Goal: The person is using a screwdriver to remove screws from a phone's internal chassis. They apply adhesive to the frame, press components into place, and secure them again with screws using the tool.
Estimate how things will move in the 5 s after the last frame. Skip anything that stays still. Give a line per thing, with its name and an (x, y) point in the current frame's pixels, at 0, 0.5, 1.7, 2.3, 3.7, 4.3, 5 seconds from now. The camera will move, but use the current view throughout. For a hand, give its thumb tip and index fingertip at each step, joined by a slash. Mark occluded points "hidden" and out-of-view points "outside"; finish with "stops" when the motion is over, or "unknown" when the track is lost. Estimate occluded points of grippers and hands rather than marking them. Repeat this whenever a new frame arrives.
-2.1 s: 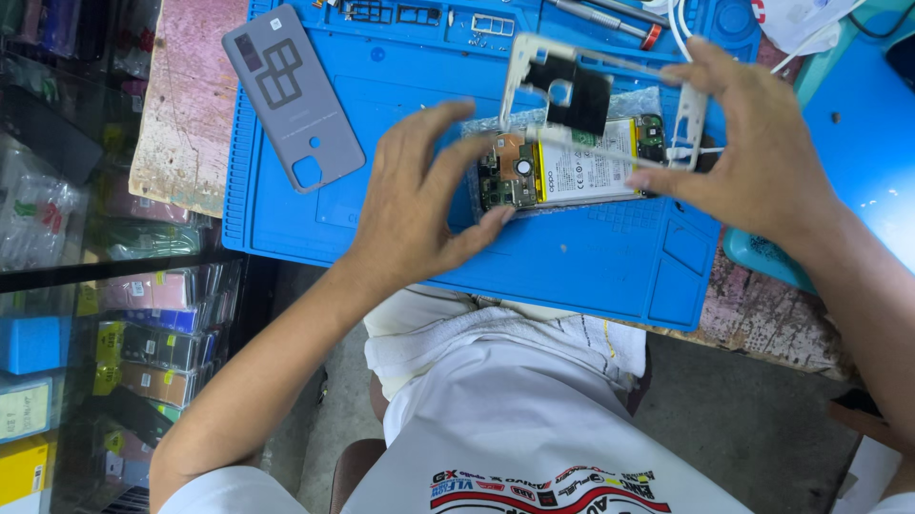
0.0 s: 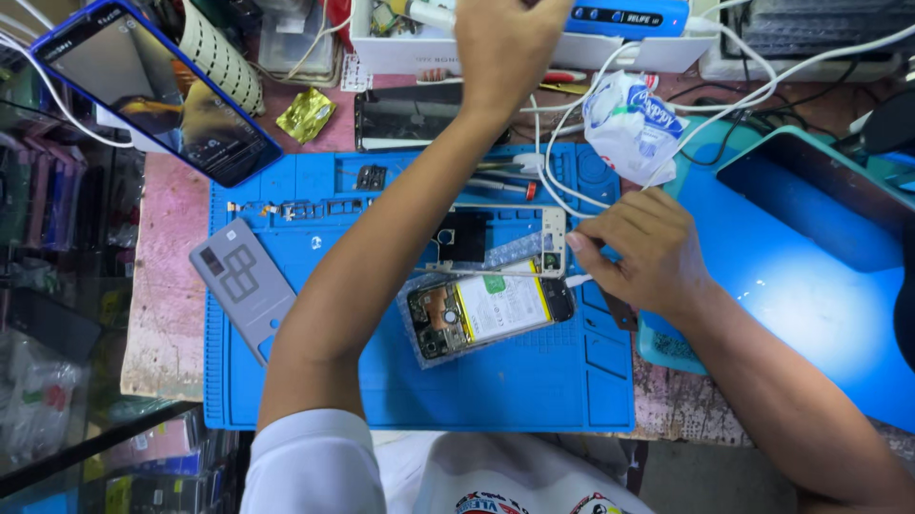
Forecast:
opened phone with exposed battery: (489, 306) (489, 306) (489, 306) (476, 315) (453, 311) (457, 310) (451, 319)
white glue tube with binder clip: hidden (542, 275) (651, 290) (660, 302) (579, 283) (582, 291) (579, 293)
right hand: (574, 235)/(589, 237) (633, 224)/(558, 231) (732, 280)/(671, 282) (737, 294)/(676, 297) (647, 255)/(590, 252) (647, 270)/(603, 255) (637, 269)/(597, 265)

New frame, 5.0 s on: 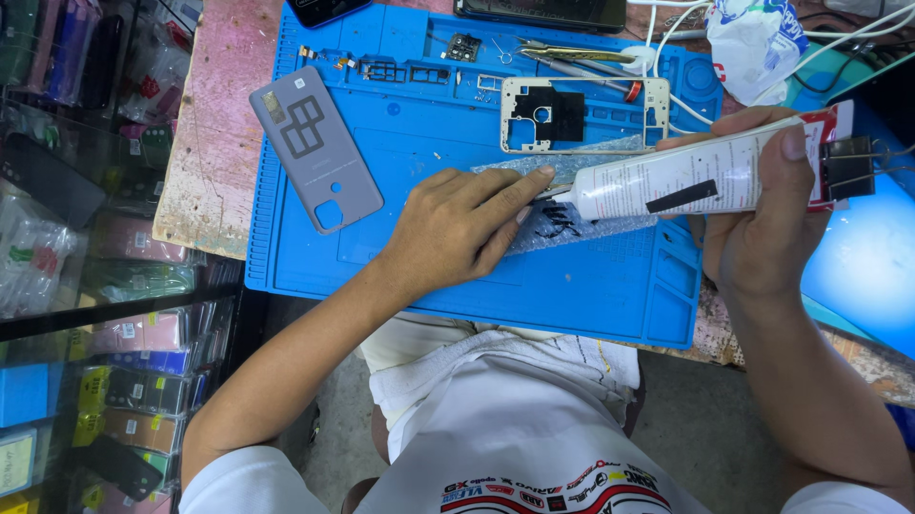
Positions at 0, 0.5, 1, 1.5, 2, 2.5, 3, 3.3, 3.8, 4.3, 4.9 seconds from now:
white glue tube with binder clip: (708, 173) (702, 170) (704, 174) (705, 177) (710, 178) (725, 176) (739, 175) (742, 176) (745, 175) (795, 149) (734, 140)
small white glue cap: hidden hidden hidden hidden hidden hidden hidden hidden hidden (409, 201) (460, 146)
left hand: (514, 216)/(547, 174) (515, 215)/(548, 174) (516, 215)/(547, 175) (519, 214)/(545, 176) (520, 214)/(545, 176) (519, 213)/(545, 174) (519, 213)/(544, 175) (518, 214)/(544, 173) (519, 214)/(542, 169) (515, 248)/(532, 195) (418, 224)/(418, 204)
right hand: (795, 141)/(731, 148) (783, 133)/(723, 146) (776, 142)/(719, 154) (773, 147)/(719, 152) (779, 150)/(727, 151) (793, 150)/(738, 158) (806, 160)/(751, 164) (812, 151)/(756, 162) (825, 153)/(768, 159) (887, 164)/(810, 161) (794, 132)/(741, 125)

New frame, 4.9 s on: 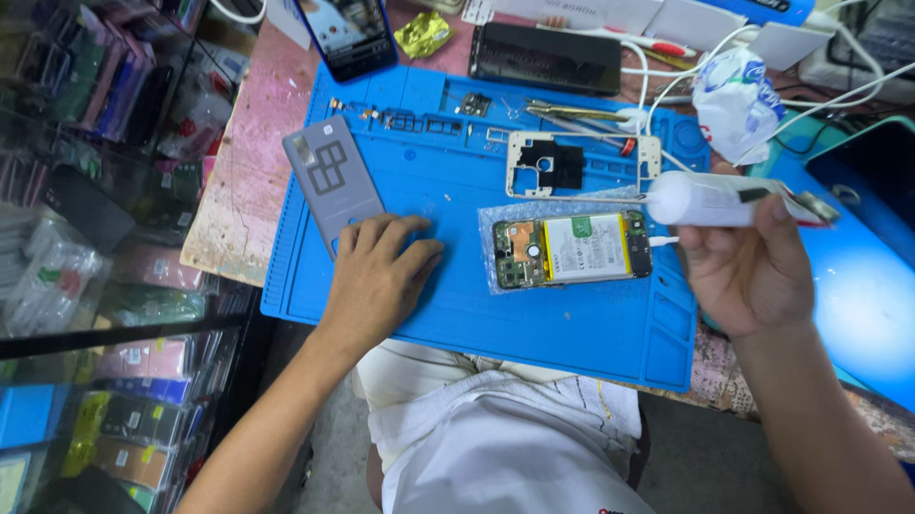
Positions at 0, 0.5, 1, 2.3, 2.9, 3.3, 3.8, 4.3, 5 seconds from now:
opened phone with exposed battery: (570, 248) (570, 248) (570, 248) (570, 248) (561, 253) (549, 237) (548, 235) (544, 235) (540, 238)
white glue tube with binder clip: (729, 201) (676, 137) (655, 151) hidden hidden hidden hidden hidden hidden
small white glue cap: (479, 196) (522, 155) (561, 150) hidden hidden hidden hidden hidden hidden
left hand: (435, 263)/(437, 245) (523, 167)/(530, 145) (564, 152)/(577, 140) (490, 251)/(492, 192) (506, 296)/(516, 226) (518, 268)/(513, 226) (517, 251)/(524, 228) (513, 258)/(530, 235) (509, 263)/(531, 237)
right hand: (783, 197)/(735, 189) (727, 107)/(655, 129) (713, 127)/(643, 146) unknown

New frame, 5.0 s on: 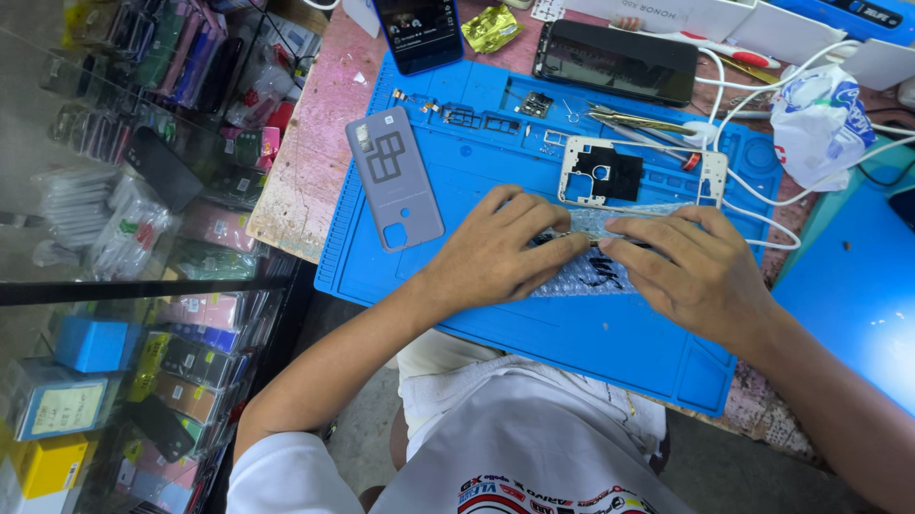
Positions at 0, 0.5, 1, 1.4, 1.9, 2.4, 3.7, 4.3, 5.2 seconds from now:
opened phone with exposed battery: (595, 243) (595, 234) (593, 231) (592, 233) (593, 234) (599, 228) (604, 229) (603, 218) (588, 247)
left hand: (560, 265)/(587, 242) (555, 260)/(588, 236) (567, 257)/(581, 231) (568, 257)/(584, 232) (568, 256)/(584, 233) (571, 251)/(586, 225) (570, 253)/(592, 231) (568, 234)/(585, 213) (559, 256)/(573, 220)
right hand: (624, 267)/(608, 247) (615, 253)/(607, 237) (610, 248)/(609, 237) (610, 250)/(610, 238) (611, 250)/(610, 238) (605, 243)/(613, 219) (616, 247)/(623, 233) (618, 238)/(627, 225) (606, 260)/(609, 238)

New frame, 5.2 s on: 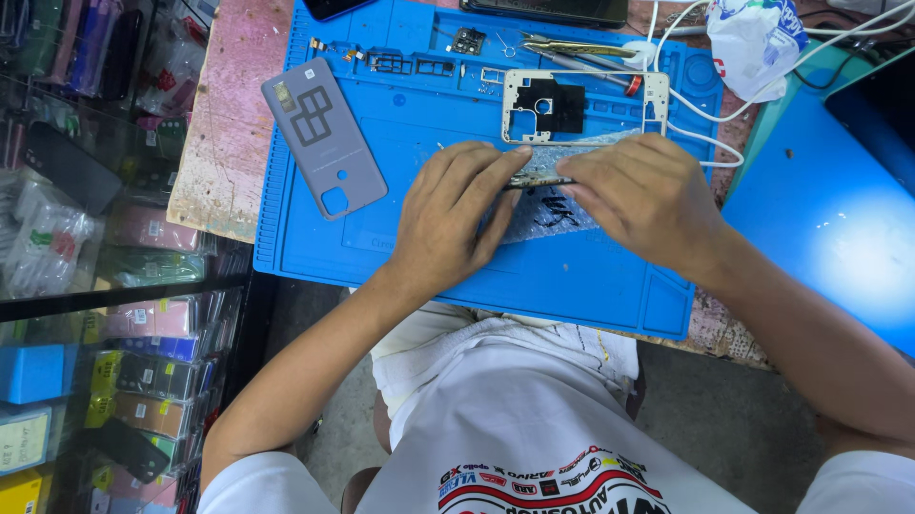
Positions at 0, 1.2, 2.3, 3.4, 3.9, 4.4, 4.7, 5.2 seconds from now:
white phone midframe with black patch: (585, 107) (590, 132) (556, 192) (571, 186) (562, 193) (561, 217) (550, 211) (553, 199)
opened phone with exposed battery: (543, 181) (557, 195) (556, 193) (569, 193) (561, 201) (562, 222) (551, 216) (552, 205)
white charging cable: (726, 148) (726, 148) (726, 148) (715, 118) (727, 128) stops
left hand: (515, 195)/(523, 151) (508, 174)/(543, 74) (488, 239)/(499, 155) (537, 243)/(542, 155) (539, 250)/(540, 158) (527, 265)/(531, 201) (482, 172)/(461, 85) (412, 29)/outside
right hand: (565, 195)/(565, 171) (641, 187)/(649, 180) (612, 235)/(627, 191) (650, 208)/(646, 190) (581, 260)/(583, 185) (607, 266)/(596, 200) (604, 244)/(582, 208) (601, 233)/(582, 197)

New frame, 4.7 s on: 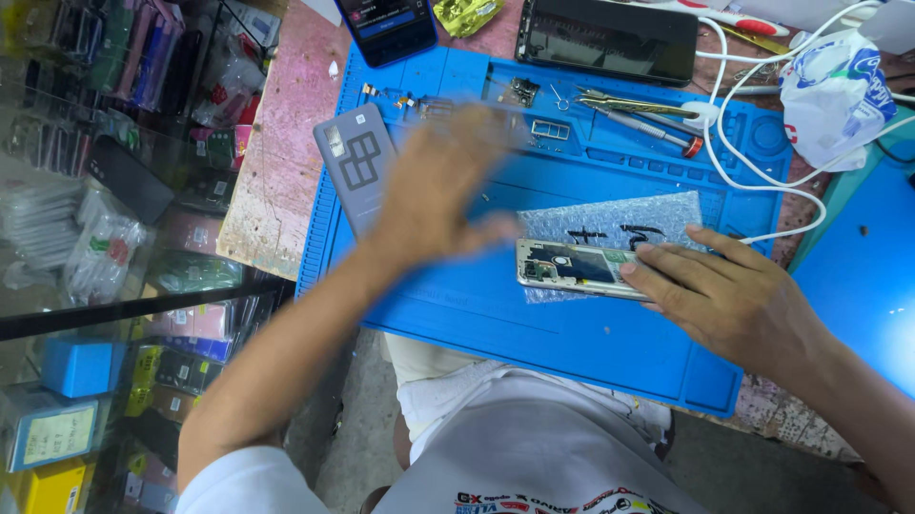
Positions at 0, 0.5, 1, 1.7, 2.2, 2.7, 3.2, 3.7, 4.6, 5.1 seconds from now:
white phone midframe with black patch: (593, 270) (596, 261) (612, 250) (607, 252) (660, 235) (679, 244) (720, 291) (708, 283) (654, 285) (601, 242)
opened phone with exposed battery: (593, 270) (596, 261) (612, 250) (607, 252) (660, 235) (678, 243) (720, 290) (707, 283) (653, 282) (600, 242)
left hand: (522, 230)/(505, 136) (455, 72)/outside (522, 268)/(568, 237) (554, 277)/(584, 241) (599, 259)/(624, 219) (633, 261)/(653, 232) (675, 292)/(699, 269) (633, 277)/(657, 252) (627, 287)/(631, 266) (561, 260)/(563, 225)
right hand: (651, 306)/(629, 267) (649, 296)/(630, 258) (644, 282)/(627, 235) (635, 265)/(618, 233) (685, 245)/(679, 227) (689, 255)/(692, 228) (766, 317)/(761, 283) (724, 308)/(738, 249) (679, 307)/(678, 268) (648, 275)/(634, 234)

